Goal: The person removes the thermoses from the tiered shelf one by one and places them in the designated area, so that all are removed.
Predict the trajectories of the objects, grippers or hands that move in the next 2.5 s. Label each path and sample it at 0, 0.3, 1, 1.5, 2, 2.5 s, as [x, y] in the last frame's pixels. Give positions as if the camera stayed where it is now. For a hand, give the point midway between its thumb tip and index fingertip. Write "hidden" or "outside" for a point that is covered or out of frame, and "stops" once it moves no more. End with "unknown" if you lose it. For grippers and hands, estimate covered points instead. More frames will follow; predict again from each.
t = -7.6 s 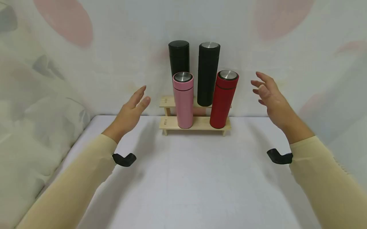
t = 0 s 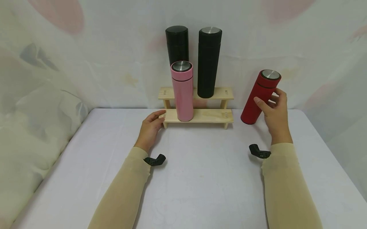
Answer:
right hand: [262, 91] [269, 86] [294, 74] [301, 67] [269, 71] [247, 76]

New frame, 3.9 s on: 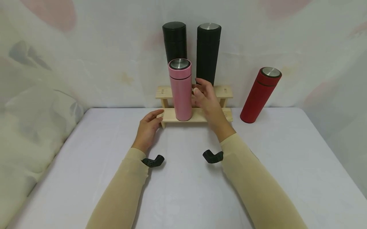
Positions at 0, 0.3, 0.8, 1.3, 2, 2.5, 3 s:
pink thermos: [182, 90] [182, 90] [182, 90] [182, 91] [191, 93] [207, 89] [229, 83]
right hand: [191, 83] [182, 89] [179, 92] [179, 93] [187, 97] [202, 93] [223, 86]

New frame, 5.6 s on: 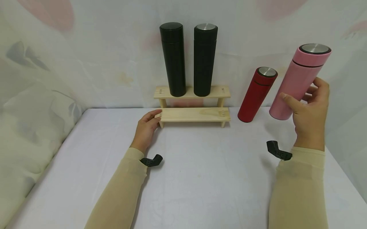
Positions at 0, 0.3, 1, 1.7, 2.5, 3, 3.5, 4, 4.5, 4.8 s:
pink thermos: [298, 81] [295, 87] [284, 96] [281, 96] stops
right hand: [292, 85] [290, 89] [281, 96] [277, 97] [286, 94] [314, 88] [337, 76] [331, 64] [292, 64] [275, 66]

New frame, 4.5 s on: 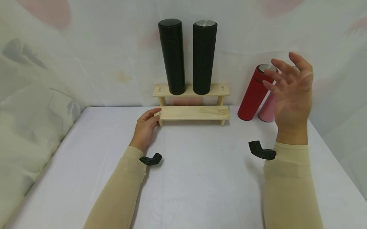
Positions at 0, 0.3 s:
right hand: [293, 61] [275, 63]

